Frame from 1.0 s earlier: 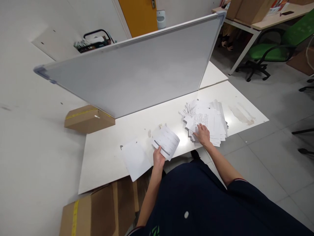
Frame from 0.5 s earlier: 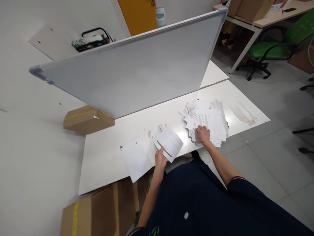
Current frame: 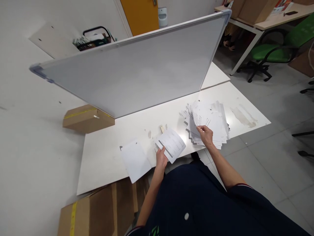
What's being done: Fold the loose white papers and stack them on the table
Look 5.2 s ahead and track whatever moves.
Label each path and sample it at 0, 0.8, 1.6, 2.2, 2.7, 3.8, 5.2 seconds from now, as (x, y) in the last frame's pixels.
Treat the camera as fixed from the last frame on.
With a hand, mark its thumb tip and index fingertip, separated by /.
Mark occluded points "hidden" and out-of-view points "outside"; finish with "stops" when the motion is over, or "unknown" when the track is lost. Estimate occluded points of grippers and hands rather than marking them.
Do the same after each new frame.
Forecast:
white form sheets with dark stripe: (171, 144) (172, 154) (158, 144) (166, 141) (166, 142) (164, 144) (166, 150)
white sheet with printed text: (201, 117) (169, 142) (173, 141) (187, 132) (204, 126) stops
left hand: (165, 145)/(165, 143) (167, 147)/(167, 144) (161, 148)/(160, 155) (161, 148)/(161, 153) (159, 147)/(155, 155) (157, 149)/(155, 146) (162, 153)/(162, 150)
right hand: (198, 127)/(198, 129) (178, 147)/(178, 141) (182, 135)/(179, 137) (197, 132)/(196, 132) (211, 121)/(220, 117) (175, 142)/(173, 143) (176, 144)/(174, 144)

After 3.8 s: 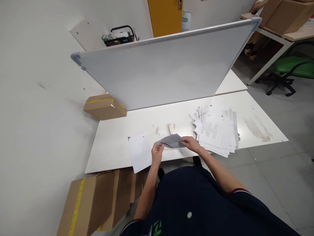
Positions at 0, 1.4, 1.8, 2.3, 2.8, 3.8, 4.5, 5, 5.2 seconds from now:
white form sheets with dark stripe: (171, 141) (171, 147) (182, 149) (183, 144) (183, 144) (142, 152) stops
white sheet with printed text: (213, 131) (213, 131) (213, 131) (213, 131) (213, 131) (213, 131) (212, 130) (192, 149) (194, 153)
left hand: (163, 145)/(161, 142) (166, 150)/(167, 147) (168, 147)/(166, 144) (170, 143)/(167, 135) (171, 142)/(169, 135) (138, 152)/(128, 148) (164, 152)/(160, 145) (180, 144)/(180, 143) (184, 149)/(186, 151)
right hand: (181, 142)/(179, 143) (182, 144)/(180, 144) (188, 148)/(187, 149) (187, 145)/(187, 145) (188, 146)/(187, 146) (202, 142)/(202, 139) (206, 137)/(204, 137) (186, 154)/(183, 153) (190, 152)/(190, 155)

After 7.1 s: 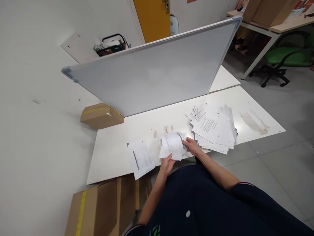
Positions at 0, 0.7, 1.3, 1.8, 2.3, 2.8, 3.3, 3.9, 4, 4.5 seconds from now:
white form sheet with dark stripe: (173, 145) (172, 143) (172, 141) (173, 142) (174, 142) (183, 149) (183, 146) (183, 145) (183, 145) (168, 152)
left hand: (171, 153)/(169, 147) (165, 147)/(164, 143) (166, 145)/(165, 143) (166, 145)/(167, 143) (166, 146)/(167, 144) (174, 151)/(171, 148) (171, 143)/(167, 136) (172, 142)/(169, 136) (172, 142)/(169, 136) (162, 155)/(163, 154)
right hand: (183, 141)/(184, 142) (180, 141)/(179, 138) (180, 142)/(178, 139) (179, 141)/(179, 141) (181, 140)/(181, 142) (187, 145)/(187, 146) (186, 142)/(186, 143) (185, 141)/(186, 142) (185, 141)/(186, 142) (173, 149)/(172, 149)

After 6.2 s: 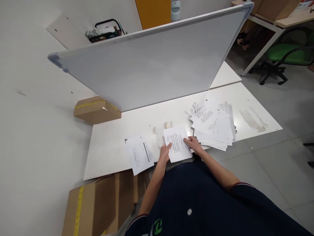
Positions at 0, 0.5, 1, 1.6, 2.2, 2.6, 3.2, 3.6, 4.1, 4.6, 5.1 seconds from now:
left hand: (172, 143)/(173, 142) (167, 141)/(170, 140) (170, 142)/(172, 141) (170, 145)/(172, 142) (170, 145)/(171, 141) (170, 145)/(172, 143) (168, 150)/(170, 144) (166, 143)/(166, 141) (168, 143)/(165, 139) (169, 140)/(166, 133) (170, 140)/(167, 133)
right hand: (186, 139)/(187, 140) (185, 140)/(190, 144) (184, 141)/(185, 142) (184, 141)/(183, 139) (183, 141)/(181, 139) (182, 140)/(181, 140) (184, 143)/(182, 143) (184, 139)/(185, 139) stops

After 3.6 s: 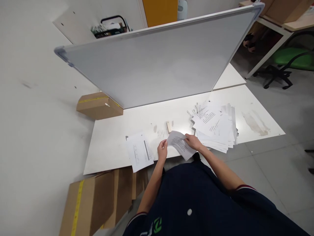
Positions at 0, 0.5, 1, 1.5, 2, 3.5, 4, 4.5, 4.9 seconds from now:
white sheets with text paragraph: (181, 144) (182, 144) (182, 142) (182, 141) (154, 149) (140, 151) stops
bundle of white printed sheets: (207, 117) (207, 117) (207, 117) (207, 117) (207, 117) (204, 117) (183, 134) (185, 137) (184, 141)
left hand: (166, 142)/(166, 140) (168, 143)/(165, 138) (170, 140)/(167, 132) (170, 140)/(168, 133) (147, 149)/(147, 150) (171, 148)/(170, 145) (177, 139)/(180, 141) (182, 144)/(181, 146) (177, 147)/(176, 149)
right hand: (185, 139)/(185, 139) (187, 142)/(186, 143) (187, 141)/(186, 141) (186, 141)/(185, 141) (181, 142)/(181, 142) (204, 134)/(203, 133) (191, 143)/(189, 141) (184, 143)/(184, 144) unknown

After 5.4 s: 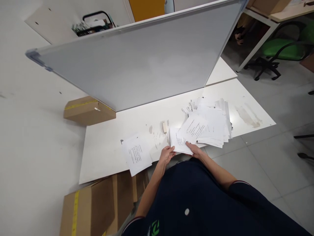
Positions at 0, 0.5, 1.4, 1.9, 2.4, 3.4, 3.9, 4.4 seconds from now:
bundle of white printed sheets: (181, 142) (181, 140) (156, 140) (164, 141) (166, 140) (166, 140) (168, 145) (168, 145)
white sheet with short text: (195, 127) (195, 127) (182, 130) hidden hidden hidden hidden hidden
left hand: (175, 147)/(172, 149) (173, 140)/(176, 143) (150, 143)/(151, 140) (160, 144)/(155, 138) (160, 144)/(158, 140) (159, 142)/(160, 141) (165, 150)/(163, 144) (162, 146)/(161, 144)
right hand: (185, 143)/(184, 146) (188, 141)/(187, 141) (188, 135)/(188, 137) (179, 140)/(175, 139) (177, 141)/(175, 139) (176, 139)/(174, 137) (180, 140)/(178, 141) (178, 141)/(175, 141)

